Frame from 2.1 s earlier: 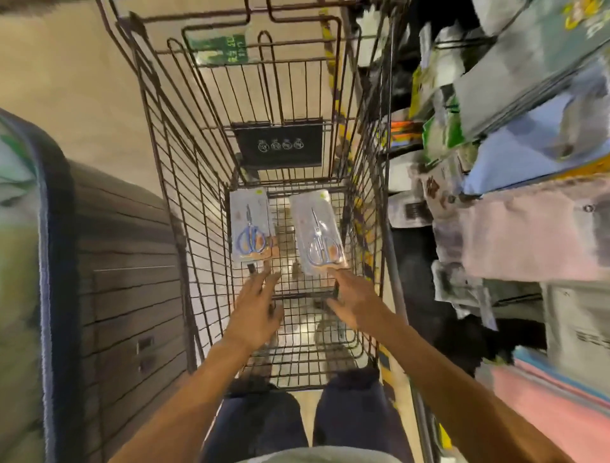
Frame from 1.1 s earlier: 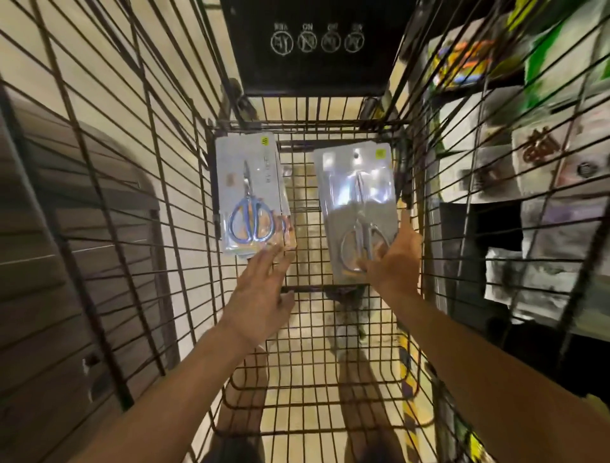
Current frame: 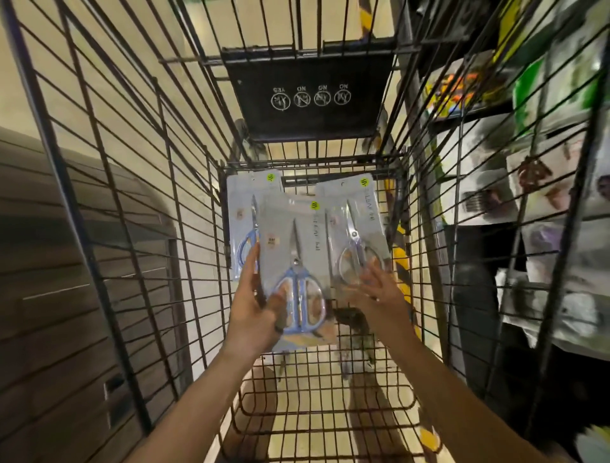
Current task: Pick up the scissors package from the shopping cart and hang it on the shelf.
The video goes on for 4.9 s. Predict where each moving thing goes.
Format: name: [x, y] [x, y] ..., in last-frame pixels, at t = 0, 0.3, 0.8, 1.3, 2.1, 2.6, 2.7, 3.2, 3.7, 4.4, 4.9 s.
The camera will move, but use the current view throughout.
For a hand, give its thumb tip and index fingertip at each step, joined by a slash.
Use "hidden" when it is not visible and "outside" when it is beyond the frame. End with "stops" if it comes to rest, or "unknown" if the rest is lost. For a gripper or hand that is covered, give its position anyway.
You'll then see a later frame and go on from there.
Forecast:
blue-handled scissors package: [353, 237] [352, 235] [355, 245] [351, 261] hidden hidden hidden hidden hidden hidden hidden
blue-handled scissors package: [295, 270] [289, 267] [290, 266] [285, 273] [192, 443] hidden hidden hidden hidden hidden hidden
left hand: [284, 288]/[262, 243] [274, 284]/[254, 237] [276, 282]/[252, 234] [268, 300]/[246, 248] unknown
right hand: [343, 287]/[361, 258] [347, 267]/[380, 231] [355, 282]/[386, 238] [345, 305]/[370, 259] unknown

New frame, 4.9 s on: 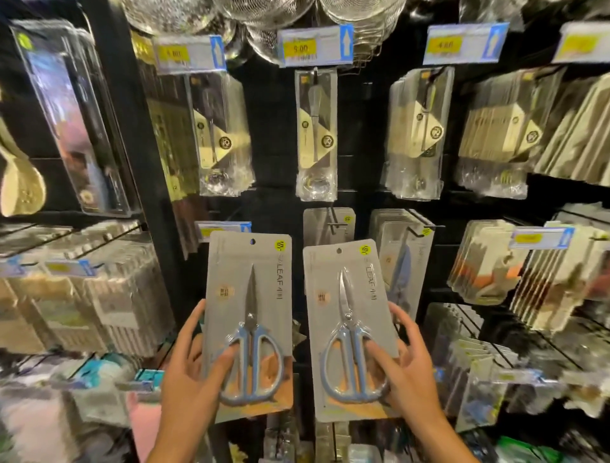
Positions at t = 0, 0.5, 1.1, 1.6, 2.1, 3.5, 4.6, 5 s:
blue-handled scissors package: [350, 327] [337, 303] [339, 302] [338, 287] [329, 263] [329, 221] stops
blue-handled scissors package: [250, 325] [238, 302] [245, 290] [255, 281] [254, 275] [320, 302] [326, 284] [328, 266]
left hand: [239, 349]/[207, 301] [225, 328]/[196, 283] [233, 315]/[204, 272] [243, 305]/[215, 263] [241, 300]/[213, 258] [307, 328]/[281, 273] [324, 313]/[298, 258] [324, 292]/[302, 246]
right hand: [367, 344]/[385, 306] [353, 320]/[372, 286] [356, 319]/[372, 287] [351, 300]/[368, 271] [338, 278]/[358, 256] [353, 319]/[355, 283] [342, 309]/[361, 274] [331, 289]/[357, 254]

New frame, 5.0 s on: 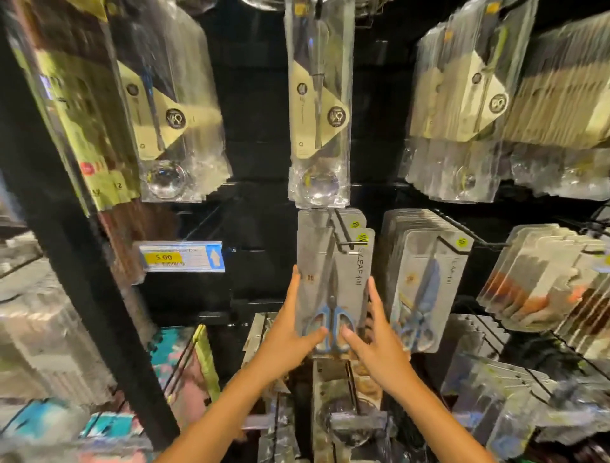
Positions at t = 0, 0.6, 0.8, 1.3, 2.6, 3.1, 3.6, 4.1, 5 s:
blue-handled scissors package: [334, 291] [332, 272] stops
left hand: [329, 327]/[297, 264] [301, 366]/[297, 320] [269, 433]/[273, 377] outside unknown
right hand: [338, 323]/[372, 275] [337, 350]/[349, 311] [300, 408]/[294, 369] outside outside outside outside outside outside

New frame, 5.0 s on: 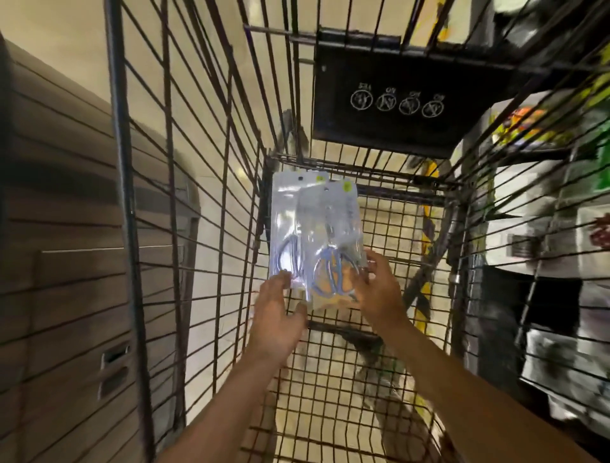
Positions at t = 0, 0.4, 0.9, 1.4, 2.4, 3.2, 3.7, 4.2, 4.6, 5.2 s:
blue-handled scissors package: [331, 243] [377, 262] [389, 280] [381, 287] hidden hidden hidden hidden hidden hidden
blue-handled scissors package: [288, 229] [301, 230] [302, 231] [307, 249] hidden hidden hidden hidden hidden hidden
left hand: [305, 305]/[292, 275] [316, 264]/[282, 242] [320, 277]/[279, 238] [310, 285]/[299, 258] unknown
right hand: [350, 267]/[357, 253] [394, 293]/[403, 275] [404, 312]/[420, 294] [400, 311]/[413, 295] unknown

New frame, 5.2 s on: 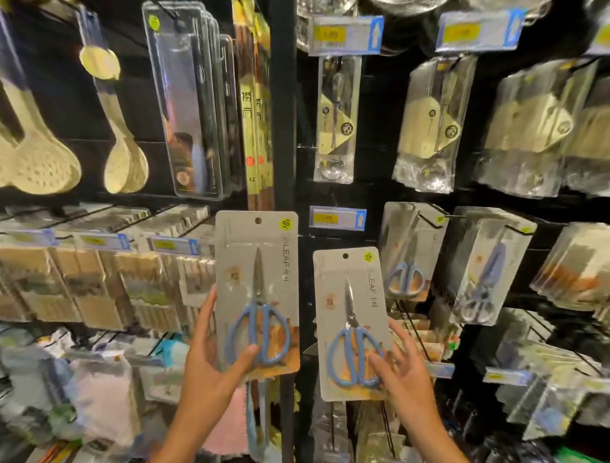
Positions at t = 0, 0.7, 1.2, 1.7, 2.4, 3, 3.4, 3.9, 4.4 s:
blue-handled scissors package: [352, 323] [323, 295] [325, 279] [327, 272] [329, 244] [333, 203] stops
blue-handled scissors package: [257, 294] [253, 282] [256, 277] [260, 276] [263, 257] [264, 253] [274, 260] [309, 272] [336, 306]
left hand: [257, 343]/[212, 288] [253, 327]/[212, 276] [256, 328]/[216, 272] [260, 326]/[220, 270] [258, 306]/[224, 255] [261, 305]/[223, 252] [273, 313]/[241, 259] [304, 322]/[269, 263] [301, 226]/[286, 188]
right hand: [368, 354]/[385, 320] [345, 329]/[363, 298] [347, 309]/[364, 279] [345, 299]/[361, 272] [336, 276]/[336, 284] [328, 296]/[342, 296] [328, 307]/[328, 284] [328, 316]/[341, 274] [351, 343]/[363, 305]

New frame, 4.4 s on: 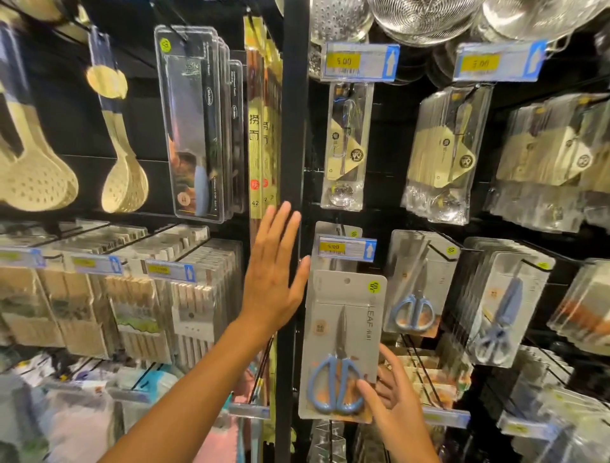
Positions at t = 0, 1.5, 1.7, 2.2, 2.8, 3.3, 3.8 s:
blue-handled scissors package: [341, 344] [333, 307] [335, 306] [339, 316] [340, 312] [337, 292] [333, 273]
right hand: [358, 388]/[372, 344] [353, 338]/[361, 305] [354, 337]/[365, 305] [360, 345]/[369, 311] [361, 341]/[370, 307] [352, 316]/[356, 308] [344, 296]/[340, 311]

